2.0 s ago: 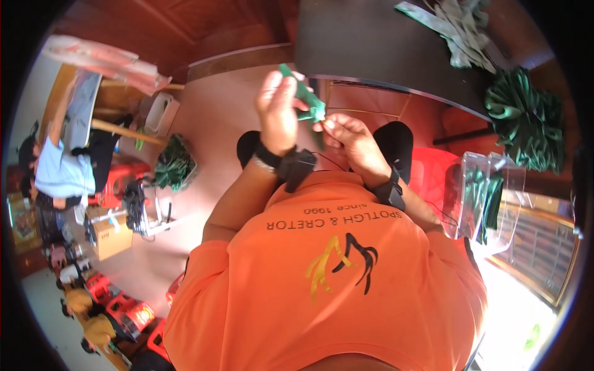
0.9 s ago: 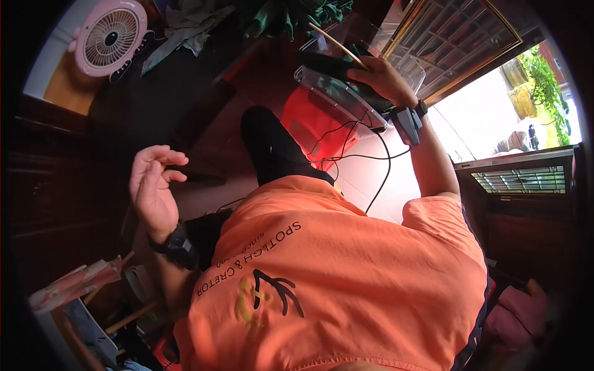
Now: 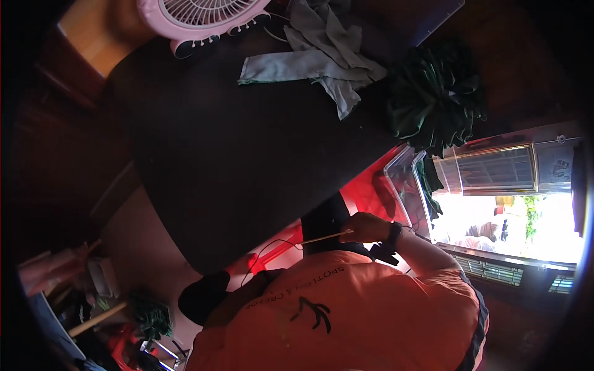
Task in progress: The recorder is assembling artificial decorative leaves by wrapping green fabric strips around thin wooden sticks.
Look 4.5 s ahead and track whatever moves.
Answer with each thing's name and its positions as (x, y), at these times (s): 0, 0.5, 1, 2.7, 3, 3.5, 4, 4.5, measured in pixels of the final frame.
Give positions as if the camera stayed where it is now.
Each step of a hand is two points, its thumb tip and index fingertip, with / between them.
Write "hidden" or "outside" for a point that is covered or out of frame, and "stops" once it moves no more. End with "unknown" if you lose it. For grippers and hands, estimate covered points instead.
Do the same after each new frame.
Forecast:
thin wooden stick: (327, 237) (344, 229) (367, 218) (241, 136) (228, 168) (209, 169) (210, 179) (215, 201)
green and gray fabric sleeve: (283, 67) (283, 67) (283, 67) (240, 183) (231, 198) (257, 209) (264, 213) (276, 218)
left hand: (266, 244)/(268, 241) (275, 238)/(276, 236) (270, 260)/(270, 260) (217, 172)/(219, 152) (209, 185)/(215, 169) (226, 207)/(228, 194) (232, 209)/(229, 210) (232, 213)/(226, 215)
right hand: (340, 237)/(343, 233) (333, 216)/(329, 206) (380, 230)/(375, 225) (248, 182)/(240, 177) (254, 209)/(244, 193) (240, 205)/(237, 199) (246, 205)/(244, 201) (256, 220)/(257, 211)

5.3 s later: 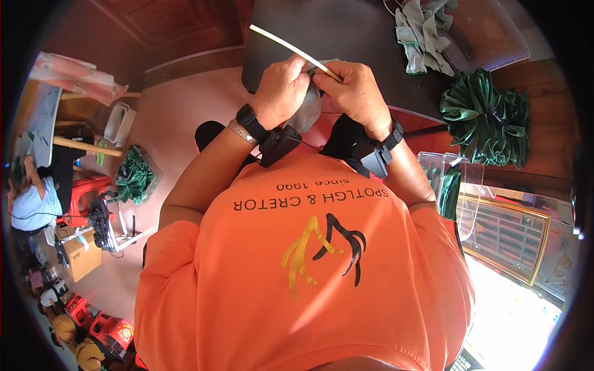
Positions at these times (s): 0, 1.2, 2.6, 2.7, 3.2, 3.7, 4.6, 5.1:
thin wooden stick: (301, 53) (276, 65) (282, 42) (281, 38) (291, 35) (271, 46) (274, 34) (277, 36)
green and gray fabric sleeve: (307, 102) (297, 80) (285, 57) (284, 57) (283, 61) (285, 61) (288, 74) (282, 67)
left hand: (303, 72)/(306, 69) (292, 68)/(287, 68) (269, 69)/(279, 58) (273, 74)/(284, 62) (269, 69)/(290, 63) (272, 65)/(283, 63) (272, 75)/(285, 68) (269, 64)/(280, 61)
right hand: (319, 78)/(321, 81) (307, 76)/(307, 74) (303, 62)/(306, 58) (305, 57)/(308, 54) (301, 76)/(301, 49) (290, 71)/(288, 62) (295, 57)/(295, 55) (300, 56)/(300, 54)

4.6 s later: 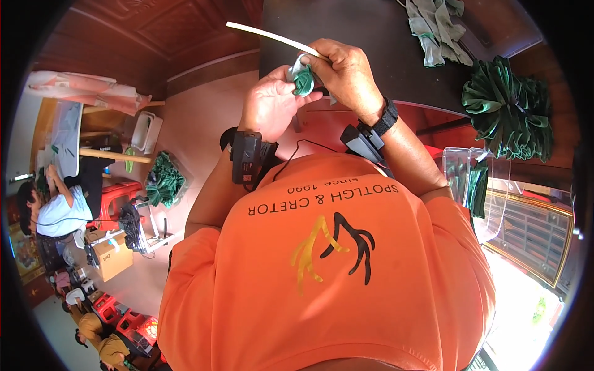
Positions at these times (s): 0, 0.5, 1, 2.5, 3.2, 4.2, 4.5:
thin wooden stick: (283, 40) (287, 41) (277, 44) (289, 37) (303, 37) (296, 79) (303, 72)
green and gray fabric sleeve: (303, 78) (297, 71) (296, 67) (290, 49) (291, 64) (279, 87) (263, 90)
left hand: (286, 81)/(299, 72) (282, 70)/(293, 66) (296, 73)/(301, 65) (272, 68)/(288, 63) (273, 56)/(262, 51) (276, 37)/(280, 43) (219, 20)/(277, 41)
right hand: (307, 60)/(308, 58) (313, 58)/(313, 57) (310, 57)/(307, 52) (300, 66)/(302, 69) (344, 47)/(338, 41) (325, 89)/(318, 86) (343, 86)/(336, 83)

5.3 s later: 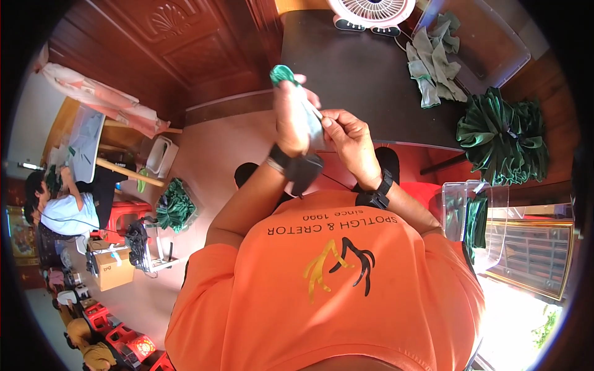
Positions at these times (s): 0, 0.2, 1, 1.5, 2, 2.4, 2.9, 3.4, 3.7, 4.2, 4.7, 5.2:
thin wooden stick: (315, 110) (318, 111) (324, 112) (328, 120) (325, 119) (326, 122) (324, 118) (324, 122) (322, 116) (333, 115) (345, 103) (339, 116)
green and gray fabric sleeve: (302, 100) (303, 94) (312, 98) (313, 109) (309, 108) (309, 111) (305, 105) (307, 103) (305, 105) (314, 117) (327, 107) (319, 122)
left hand: (287, 85)/(305, 81) (302, 90)/(314, 92) (304, 93)/(323, 94) (289, 79)/(303, 78) (279, 83)/(282, 66) (279, 85)/(284, 74) (278, 78)/(287, 69) (279, 84)/(287, 78) (281, 81)/(290, 76) (293, 82)/(307, 96) (299, 86)/(311, 97) (301, 100)/(313, 113)
right hand: (327, 120)/(320, 121) (329, 117)/(322, 122) (332, 118)/(325, 122) (339, 120)/(330, 128) (335, 128)/(330, 134) (338, 130)/(332, 134) (337, 125)/(329, 133) (334, 123)/(325, 132) (332, 122)/(326, 132) (344, 118)/(340, 123) (358, 108)/(354, 109) (354, 118)/(351, 121)

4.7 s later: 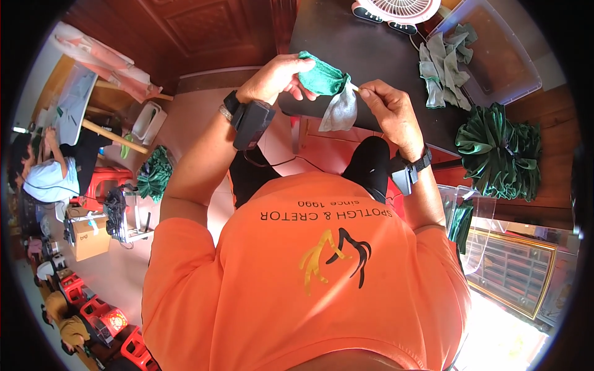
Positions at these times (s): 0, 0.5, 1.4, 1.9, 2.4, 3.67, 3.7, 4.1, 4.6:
thin wooden stick: (353, 87) (345, 99) (336, 99) (332, 100) (335, 101) (300, 42) (296, 39) (327, 44) (318, 33)
green and gray fabric sleeve: (334, 87) (324, 101) (309, 89) (309, 93) (310, 92) (300, 89) (297, 91) (287, 73) (285, 74)
left hand: (309, 61)/(319, 75) (309, 76)/(318, 92) (284, 50)/(306, 60) (294, 75)/(303, 80) (270, 61)/(297, 61) (290, 51)/(293, 54) (290, 50)/(292, 52) (279, 86)/(274, 76) (276, 93)/(287, 81)
right hand: (365, 94)/(361, 95) (359, 103)/(356, 105) (344, 107)/(342, 108) (339, 104)/(332, 111) (338, 109)/(339, 103) (317, 76)/(320, 75) (305, 73)/(309, 74) (301, 46)/(299, 50) (286, 36)/(290, 48)

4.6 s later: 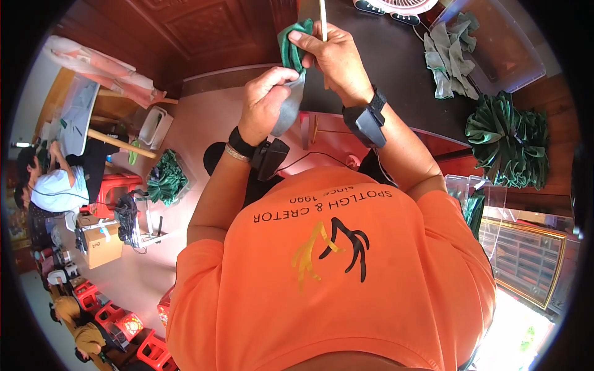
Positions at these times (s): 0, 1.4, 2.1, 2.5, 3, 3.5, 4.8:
thin wooden stick: (324, 28) (297, 59) (301, 79) (303, 98) (303, 81) (308, 93) (308, 105)
green and gray fabric sleeve: (293, 70) (260, 71) (282, 79) (286, 94) (262, 85) (290, 79) (295, 91)
left hand: (285, 91)/(296, 78) (238, 61)/(240, 59) (243, 62)/(253, 57) (259, 62)/(274, 58) (238, 59)/(255, 59) (269, 63)/(279, 61) (284, 71)/(291, 68)
right hand: (292, 33)/(297, 44) (324, 81)/(319, 83) (327, 92)/(318, 96) (311, 97)/(301, 103) (332, 99)/(325, 98) (322, 100)/(317, 101) (316, 113)/(308, 114)

